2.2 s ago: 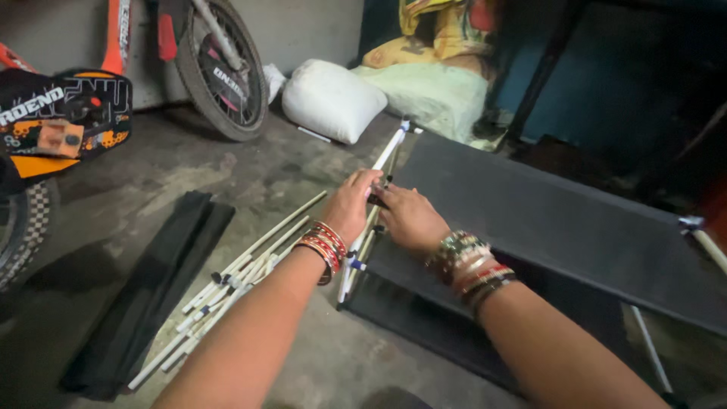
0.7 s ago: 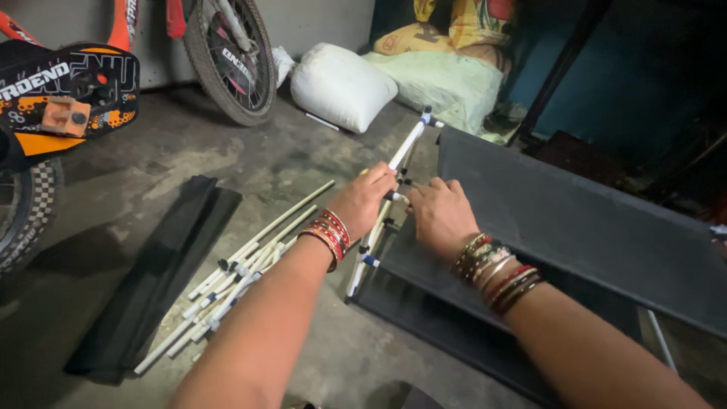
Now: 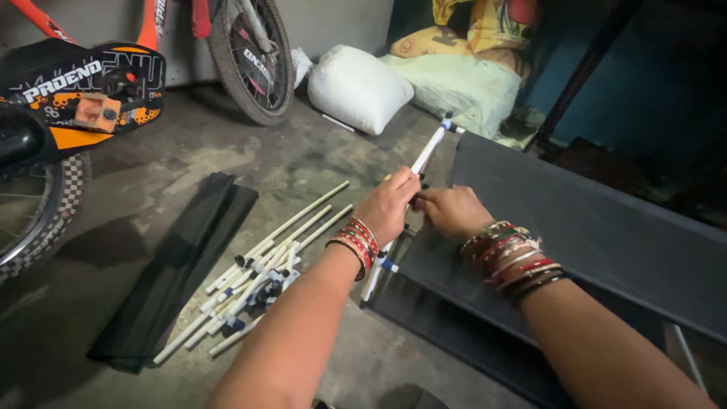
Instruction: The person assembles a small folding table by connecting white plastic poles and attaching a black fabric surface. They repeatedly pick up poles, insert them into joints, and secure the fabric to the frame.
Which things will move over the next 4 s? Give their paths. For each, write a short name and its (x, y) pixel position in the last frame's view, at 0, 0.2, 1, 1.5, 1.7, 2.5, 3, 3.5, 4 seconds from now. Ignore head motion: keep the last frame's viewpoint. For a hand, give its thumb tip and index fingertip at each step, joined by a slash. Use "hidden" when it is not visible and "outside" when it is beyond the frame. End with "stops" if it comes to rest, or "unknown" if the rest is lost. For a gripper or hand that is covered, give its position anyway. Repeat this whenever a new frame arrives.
black fabric panel: (585, 222) (596, 230) (606, 235) (517, 227) (510, 221) (547, 222) (547, 223) (507, 230) (550, 229)
left hand: (405, 197)/(419, 188) (404, 199)/(418, 188) (432, 178)/(422, 150) (431, 172)/(431, 140) (423, 176)/(432, 137) (434, 136)/(427, 132) (429, 139)/(427, 134) (423, 136)/(420, 132) (427, 137)/(405, 128)
right hand: (424, 200)/(418, 205) (425, 207)/(429, 206) (471, 196)/(477, 168) (506, 176)/(511, 156) (494, 164)/(500, 146) (439, 147)/(443, 148) (442, 153)/(449, 152) (452, 147)/(458, 141) (584, 205)/(605, 177)

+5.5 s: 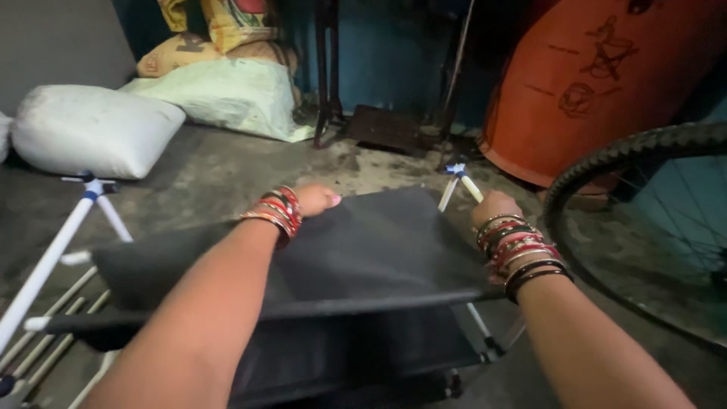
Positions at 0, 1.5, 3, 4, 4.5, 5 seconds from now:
black fabric panel: (318, 259) (287, 310) (282, 322) (274, 342) (276, 347) (274, 341)
left hand: (340, 198)/(334, 204) (481, 273)/(476, 275) (489, 273)/(480, 269) (483, 280)/(484, 279) (483, 278)/(492, 267) (494, 267)/(492, 271)
right hand: (483, 211)/(486, 212) (510, 246)/(512, 250) (512, 243)/(516, 248) (504, 244)/(508, 249) stops

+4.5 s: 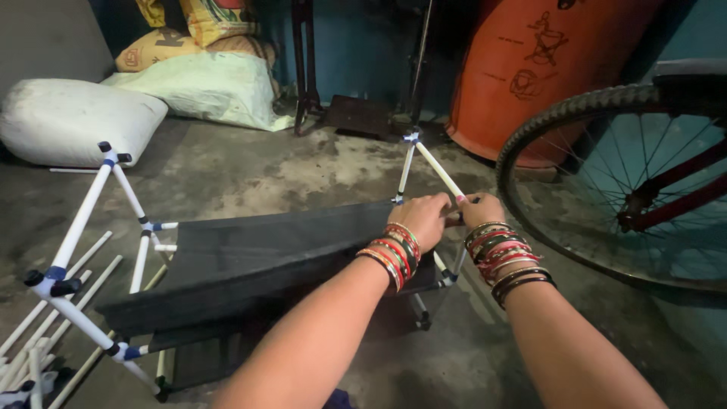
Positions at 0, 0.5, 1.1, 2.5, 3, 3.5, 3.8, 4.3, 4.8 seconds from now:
black fabric panel: (273, 278) (269, 277) (277, 282) (299, 289) (323, 159) outside outside outside outside
left hand: (437, 216)/(445, 209) (448, 210)/(447, 214) (425, 216)/(422, 217) (306, 288)/(304, 264) (283, 192)/(273, 178) outside outside outside outside
right hand: (459, 199)/(463, 202) (458, 198)/(463, 202) (469, 194)/(468, 202) (403, 237)/(402, 223) (404, 181)/(402, 164) (187, 215)/(203, 202) (99, 235)/(107, 211) outside (3, 401)/outside

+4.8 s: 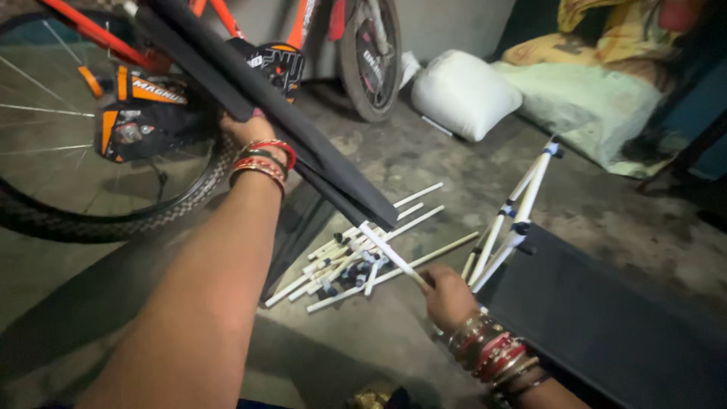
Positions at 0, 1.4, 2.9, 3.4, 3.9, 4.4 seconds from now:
black fabric panel: (267, 108) (172, 120) (305, 172) (313, 172) (318, 181) (328, 213)
long white plastic pole: (392, 256) (361, 205) (384, 217) stops
long white plastic pole: (131, 8) hidden (220, 111) (209, 114) (385, 261) (239, 122)
left hand: (251, 107)/(231, 103) (160, 122)/(148, 127) (304, 178)/(282, 183) (307, 174)/(288, 178) (298, 170)/(281, 161) (285, 173)/(267, 174)
right hand: (420, 283)/(421, 268) (432, 284)/(434, 280) (411, 261)/(409, 255) (423, 256)/(420, 253) (420, 263)/(419, 259) (435, 258)/(422, 275)

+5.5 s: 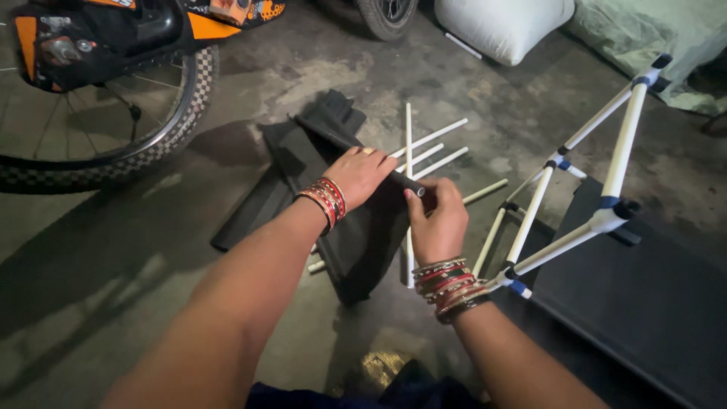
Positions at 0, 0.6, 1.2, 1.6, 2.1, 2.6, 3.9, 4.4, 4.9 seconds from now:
black fabric panel: (352, 216) (360, 212) (388, 145) (342, 18) (328, 87) (310, 79) (286, 74) (310, 78) (217, 59)
long white plastic pole: (420, 192) (193, 127) (280, 149) (338, 164) (432, 194) (422, 192) (385, 177) (360, 153) (364, 157)
left hand: (378, 173)/(388, 165) (355, 173)/(365, 170) (336, 111)/(339, 114) outside (287, 14)/(288, 31) outside/(241, 7) outside/(229, 14) (292, 40)/(304, 55) (182, 19)/(177, 32)
right hand: (410, 192)/(424, 188) (460, 200)/(467, 191) (448, 193)/(473, 179) (405, 202)/(418, 186) (422, 198)/(434, 192) (443, 222)/(448, 224) (431, 255)/(433, 256) (432, 248)/(430, 246) (441, 248)/(439, 241)

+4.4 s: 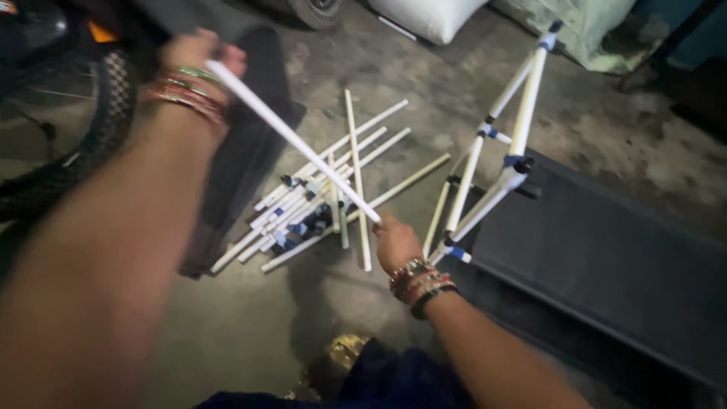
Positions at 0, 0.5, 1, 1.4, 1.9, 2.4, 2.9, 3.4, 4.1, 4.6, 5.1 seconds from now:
black fabric panel: (233, 68) (119, 56) (195, 107) (243, 127) (225, 170) (227, 179) stops
long white plastic pole: (295, 142) (302, 146) (368, 107) (359, 109) (403, 139) (383, 179) (369, 173) (460, 179) stops
left hand: (204, 28)/(221, 44) (63, 13)/(62, 29) (165, 38)/(100, 19) (201, 113)/(190, 101) (145, 151)/(144, 147) (302, 173)/(292, 157) (323, 191)/(321, 175) (380, 181)/(382, 164) (451, 242)/(454, 235) (448, 211)/(450, 212) (454, 228)/(453, 222)
right hand: (379, 228)/(378, 227) (390, 227)/(388, 221) (382, 195)/(389, 190) (368, 184)/(365, 192) (388, 198)/(379, 206) (364, 205)/(355, 208) (363, 193)/(362, 198) (396, 168)/(399, 146) (472, 213)/(503, 204) (476, 150)/(466, 171) (494, 150)/(470, 184)

